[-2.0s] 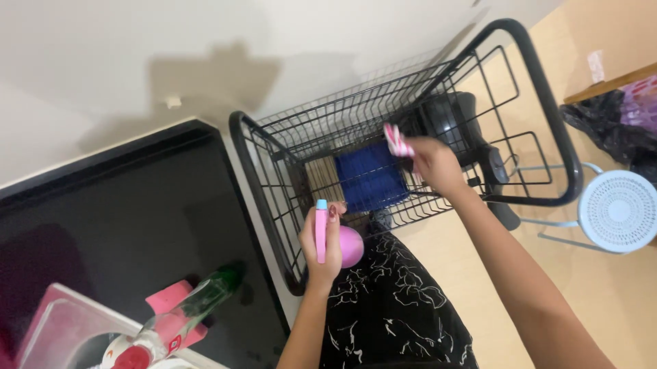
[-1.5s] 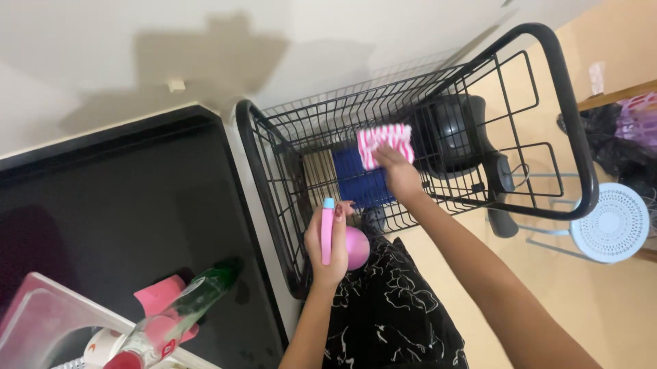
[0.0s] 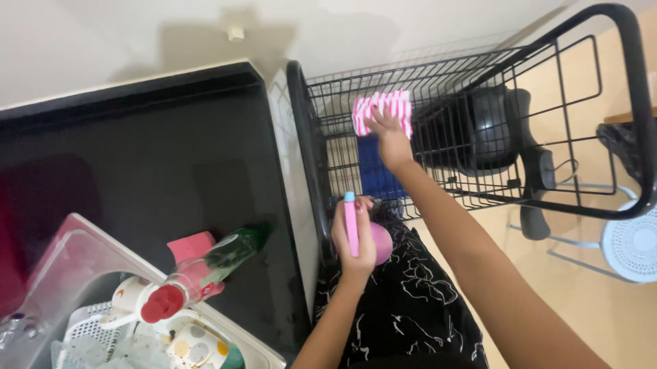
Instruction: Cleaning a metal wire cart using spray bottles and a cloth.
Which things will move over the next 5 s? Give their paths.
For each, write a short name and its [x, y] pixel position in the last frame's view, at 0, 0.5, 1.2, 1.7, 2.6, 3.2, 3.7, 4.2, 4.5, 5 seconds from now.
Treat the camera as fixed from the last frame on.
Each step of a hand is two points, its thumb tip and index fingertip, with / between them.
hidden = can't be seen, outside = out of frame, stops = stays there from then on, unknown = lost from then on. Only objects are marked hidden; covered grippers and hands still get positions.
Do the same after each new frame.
pink spray bottle: [371, 239] [360, 233] [332, 287] [315, 314] [279, 326] [285, 334] [288, 338] [328, 366] outside outside
pink and white striped cloth: [382, 112] [386, 167] [395, 116] [312, 206] [267, 112] [284, 135] [281, 124] [301, 218] [315, 222] [323, 221]
left hand: [359, 203]/[364, 203] [349, 203]/[355, 203] [327, 254]/[334, 249] [299, 289]/[310, 278] [257, 313]/[278, 298] [259, 318]/[282, 301] [260, 322]/[281, 307] [296, 351]/[314, 334] outside/[321, 356] outside/[314, 360]
right hand: [381, 132]/[366, 121] [395, 187]/[371, 179] [405, 128]/[397, 111] [338, 228]/[324, 202] [270, 134]/[287, 88] [290, 134]/[289, 126] [285, 112]/[289, 117] [308, 224]/[309, 210] [317, 237]/[324, 223] [332, 232]/[328, 219]

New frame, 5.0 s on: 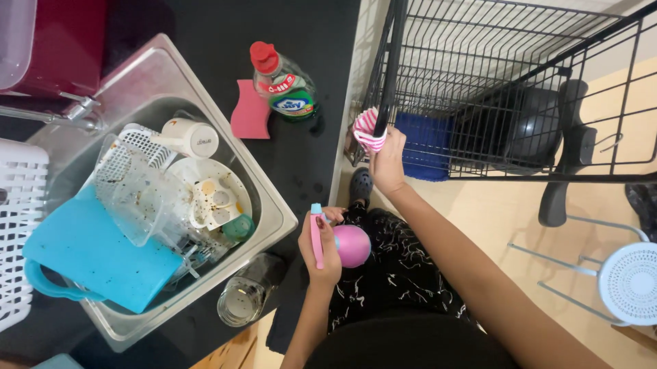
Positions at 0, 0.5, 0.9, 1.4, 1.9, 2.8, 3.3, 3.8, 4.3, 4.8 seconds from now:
pink spray bottle: [343, 244] [345, 239] [345, 248] [343, 250] [355, 235] [381, 218] [385, 215] [393, 217] [390, 208] [400, 195]
pink and white striped cloth: [370, 130] [463, 139] [370, 167] [441, 136] [392, 143] [444, 146] [460, 148] [483, 146] [435, 145] [427, 136]
left hand: [325, 222]/[334, 218] [328, 214]/[338, 213] [324, 224]/[333, 223] [322, 228]/[332, 227] [339, 214]/[346, 215] [366, 194]/[373, 194] [370, 187]/[377, 191] [380, 187]/[386, 192] [387, 161]/[391, 170] [397, 171]/[397, 170]
right hand: [372, 145]/[376, 127] [458, 155]/[459, 148] [384, 177]/[376, 163] [432, 146]/[435, 127] [384, 154]/[379, 131] [432, 162]/[438, 139] [459, 158]/[452, 146] [470, 153]/[476, 145] [446, 153]/[432, 158] [438, 142]/[423, 142]

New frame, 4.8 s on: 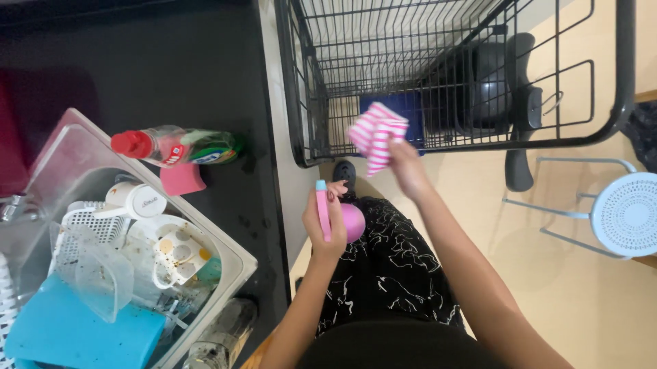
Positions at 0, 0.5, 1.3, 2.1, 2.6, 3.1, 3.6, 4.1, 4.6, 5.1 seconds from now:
pink spray bottle: [344, 219] [317, 224] [297, 206] [299, 196] [319, 193] [329, 187] [339, 186] [348, 176] [351, 175] [345, 175]
pink and white striped cloth: [377, 133] [292, 108] [307, 30] [340, 158] [349, 113] [460, 117] [448, 133] [419, 94] [415, 95] [391, 105]
left hand: [334, 196]/[337, 192] [308, 214]/[313, 206] [282, 190]/[291, 184] [291, 170]/[288, 172] [316, 170]/[304, 176] [334, 171]/[325, 175] [355, 173]/[346, 171] [364, 162]/[358, 160] [361, 154]/[356, 154] [353, 152]/[350, 153]
right hand: [389, 138]/[375, 140] [294, 111]/[307, 83] [311, 31]/[304, 35] [354, 155]/[342, 143] [353, 133]/[333, 123] [486, 138]/[454, 128] [440, 153]/[434, 141] [422, 115]/[415, 106] [402, 108]/[399, 95] [402, 115]/[394, 114]

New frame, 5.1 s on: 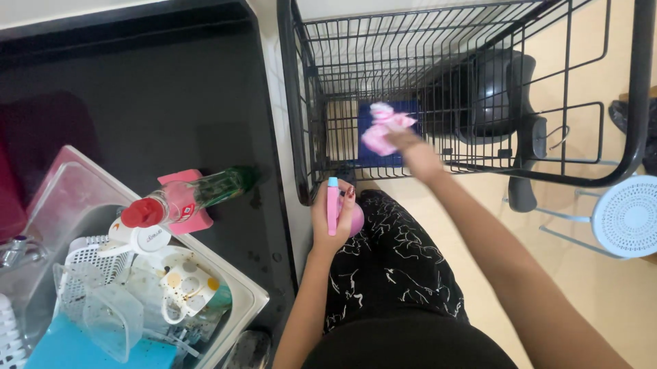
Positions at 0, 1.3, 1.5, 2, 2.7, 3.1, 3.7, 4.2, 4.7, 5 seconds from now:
pink spray bottle: [344, 215] [344, 206] [351, 202] [358, 193] [372, 193] [403, 187] [400, 197] [408, 181] stops
pink and white striped cloth: [386, 128] [451, 90] [485, 102] [462, 113] [467, 117] [448, 95] [454, 93] [461, 97] [466, 117] [470, 111]
left hand: [351, 191]/[348, 191] [357, 190]/[353, 188] [363, 184]/[357, 182] [367, 170]/[362, 169] [381, 167]/[376, 166] [403, 173]/[400, 168] [402, 181]/[399, 178] [404, 167]/[402, 163] [399, 163]/[396, 162] [398, 159]/[393, 156]
right hand: [397, 139]/[390, 137] [466, 110]/[461, 98] [503, 108]/[497, 100] [478, 95]/[496, 98] [508, 117]/[518, 100] [423, 109]/[457, 77] [438, 100]/[459, 72] [446, 102]/[470, 76] [450, 124]/[475, 103] [462, 113]/[496, 105]

